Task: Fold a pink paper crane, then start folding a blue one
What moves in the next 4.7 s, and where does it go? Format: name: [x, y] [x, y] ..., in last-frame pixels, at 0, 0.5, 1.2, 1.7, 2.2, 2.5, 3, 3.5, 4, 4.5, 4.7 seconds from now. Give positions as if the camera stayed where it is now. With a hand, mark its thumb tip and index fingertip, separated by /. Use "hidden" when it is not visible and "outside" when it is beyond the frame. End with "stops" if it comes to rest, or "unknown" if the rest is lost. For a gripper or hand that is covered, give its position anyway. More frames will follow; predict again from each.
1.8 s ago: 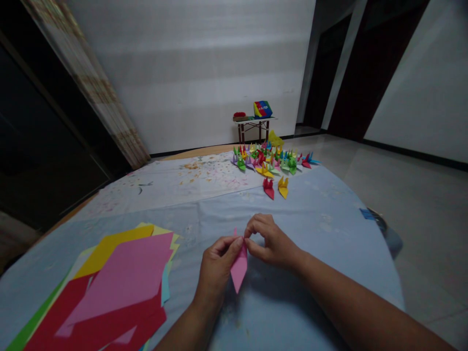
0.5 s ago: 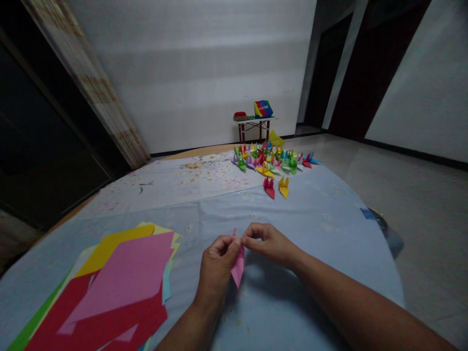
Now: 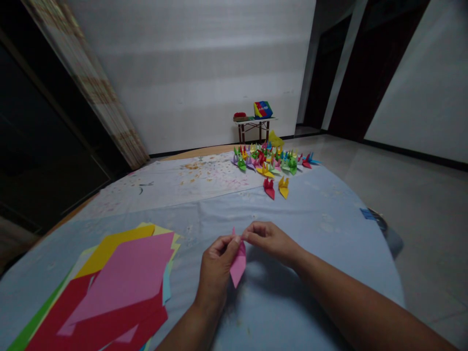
left hand: [241, 239]/[242, 241] [245, 240]/[243, 238] [245, 241]/[244, 241] [243, 239]/[243, 245] [246, 242]/[245, 239] [248, 245]/[246, 242] [248, 245]/[247, 245] [249, 246]/[247, 244] [244, 241]/[240, 233] stops
right hand: [243, 236]/[244, 242] [246, 233]/[246, 240] [245, 236]/[247, 240] [246, 238]/[247, 243] [246, 234]/[247, 237] [246, 238]/[248, 241] [246, 237]/[248, 244] [245, 239]/[247, 242] [250, 222]/[248, 228] [246, 234]/[245, 231] [246, 233]/[246, 234]

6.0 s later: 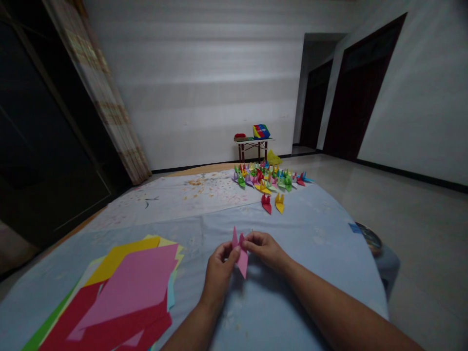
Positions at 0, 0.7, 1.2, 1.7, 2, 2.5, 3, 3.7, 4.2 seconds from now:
pink paper crane: [241, 253] [237, 246] [245, 252] [248, 254] [249, 255] [249, 254] [249, 254] [240, 249] [252, 229]
left hand: [241, 248]/[241, 244] [237, 246]/[240, 252] [246, 251]/[247, 264] [251, 253]/[253, 265] [251, 253]/[252, 268] [253, 254]/[252, 270] [253, 254]/[254, 269] [242, 248]/[247, 254] [240, 246]/[244, 250]
right hand: [243, 245]/[244, 248] [248, 233]/[245, 239] [245, 239]/[250, 249] [248, 237]/[255, 247] [247, 237]/[258, 248] [248, 238]/[259, 248] [248, 236]/[258, 247] [251, 234]/[250, 237] [259, 224]/[258, 227]

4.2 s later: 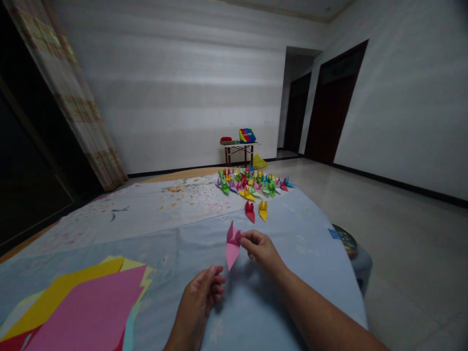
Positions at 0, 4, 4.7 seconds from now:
pink paper crane: [233, 245] [267, 210] [267, 210]
right hand: [239, 239]/[239, 242] [240, 247]/[237, 248] [238, 251]/[236, 252]

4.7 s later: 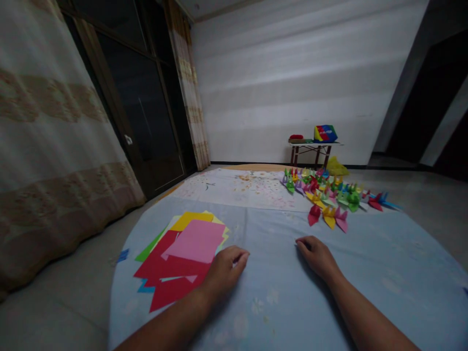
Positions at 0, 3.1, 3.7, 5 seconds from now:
stack of colored paper: [183, 254] [184, 252] [184, 249] [186, 244]
left hand: [247, 256]/[251, 261] [169, 237]/[164, 237] [164, 232]/[162, 234] [210, 283]/[206, 274]

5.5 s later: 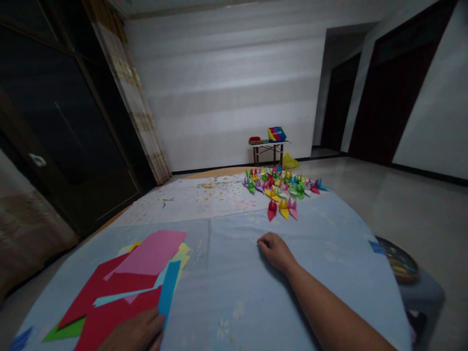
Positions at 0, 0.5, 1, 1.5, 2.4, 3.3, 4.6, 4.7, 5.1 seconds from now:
blue paper sheet: [185, 288] [202, 280] [218, 272] [225, 276] [252, 262] [248, 263] [251, 258] stops
stack of colored paper: [135, 294] [140, 295] [146, 297] [145, 296] [130, 300] [129, 289] stops
right hand: [261, 243]/[259, 245] [261, 244]/[259, 246] [234, 274]/[232, 259] [247, 271]/[236, 260] [275, 259]/[268, 256] [278, 262]/[265, 262] [274, 255]/[277, 255] [273, 253]/[276, 257] [269, 252]/[271, 253]

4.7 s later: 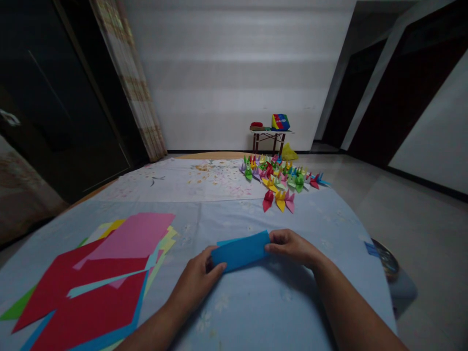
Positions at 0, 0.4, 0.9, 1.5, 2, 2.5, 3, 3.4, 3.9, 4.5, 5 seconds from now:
left hand: [224, 263]/[224, 254] [222, 257]/[218, 248] [227, 268]/[230, 257] [227, 264]/[227, 252] [227, 264]/[228, 253] [227, 259]/[227, 253] [228, 262]/[228, 253] [228, 262]/[228, 252] [227, 262]/[227, 253] [214, 263]/[217, 254] [227, 245]/[221, 241]
right hand: [266, 249]/[267, 251] [260, 245]/[262, 245] [262, 248]/[266, 248] [262, 246]/[267, 248] [261, 246]/[266, 247] [262, 248]/[264, 241] [249, 245]/[252, 221] [242, 255]/[246, 230] [271, 243]/[272, 222] [258, 251]/[263, 231] [257, 251]/[261, 232]

